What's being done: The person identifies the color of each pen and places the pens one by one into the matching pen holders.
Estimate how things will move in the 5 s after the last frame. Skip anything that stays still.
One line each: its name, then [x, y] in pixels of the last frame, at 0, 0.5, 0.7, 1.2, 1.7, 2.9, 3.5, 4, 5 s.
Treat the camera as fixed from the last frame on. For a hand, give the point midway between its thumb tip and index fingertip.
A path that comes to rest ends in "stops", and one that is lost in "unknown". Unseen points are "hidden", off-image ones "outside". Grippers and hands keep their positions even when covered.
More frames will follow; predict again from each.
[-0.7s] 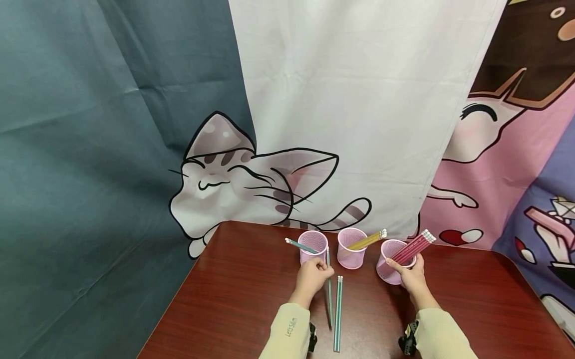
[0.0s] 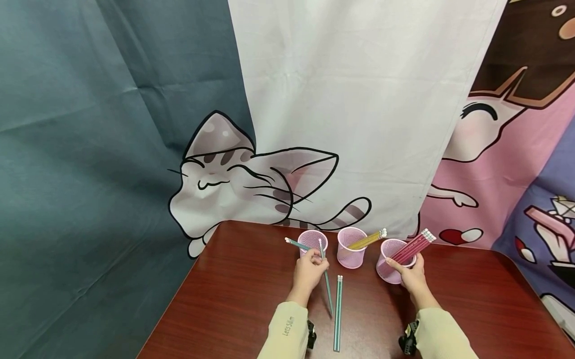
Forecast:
teal pencil: [326, 277] [325, 270] [326, 266] [324, 259] [323, 253] [304, 242] [306, 249] stops
left hand: [324, 261] [323, 257] [323, 255] [321, 249] [318, 244] [295, 235] [296, 247] [298, 254] [334, 298]

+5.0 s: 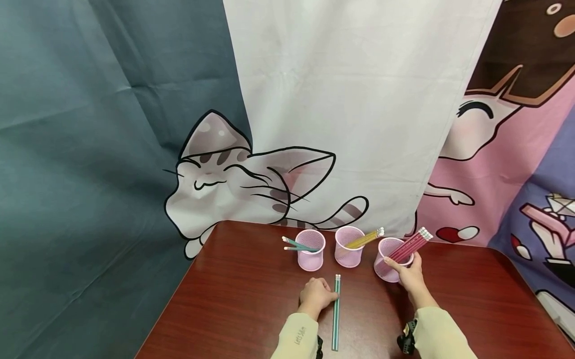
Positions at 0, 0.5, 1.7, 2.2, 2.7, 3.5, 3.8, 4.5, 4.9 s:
teal pencil: [335, 312] [334, 313] [328, 296] [329, 282] [326, 273] [324, 249] [322, 245] [307, 241] [306, 246]
left hand: [332, 297] [331, 301] [328, 286] [329, 274] [326, 262] [323, 246] [319, 242] [302, 239] [304, 244]

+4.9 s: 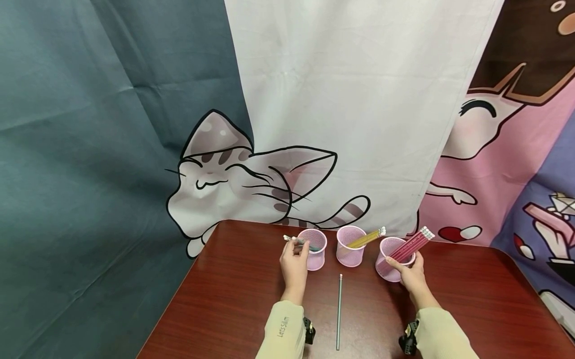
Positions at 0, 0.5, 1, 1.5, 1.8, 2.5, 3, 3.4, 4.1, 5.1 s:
teal pencil: [340, 312] [340, 312] [340, 312] [340, 312] [340, 312] [340, 312] [338, 303] [338, 298] [338, 286] [341, 268]
left hand: [305, 243] [307, 248] [305, 254] [308, 261] [332, 283] [340, 300] [338, 300] [340, 297] [343, 279] [340, 263]

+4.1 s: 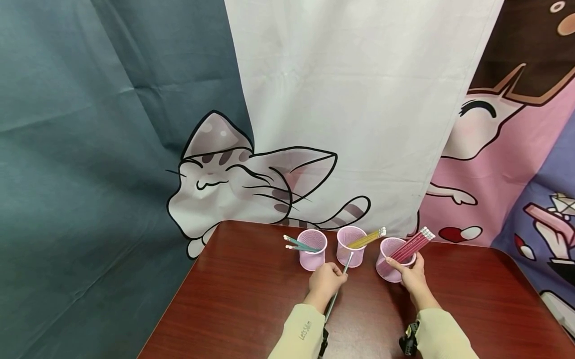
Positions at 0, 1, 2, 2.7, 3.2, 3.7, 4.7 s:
teal pencil: [339, 286] [342, 269] [327, 250] [315, 241] [308, 242] [295, 241] [299, 247]
left hand: [344, 280] [341, 264] [321, 251] [306, 243] [300, 244] [288, 245] [295, 250]

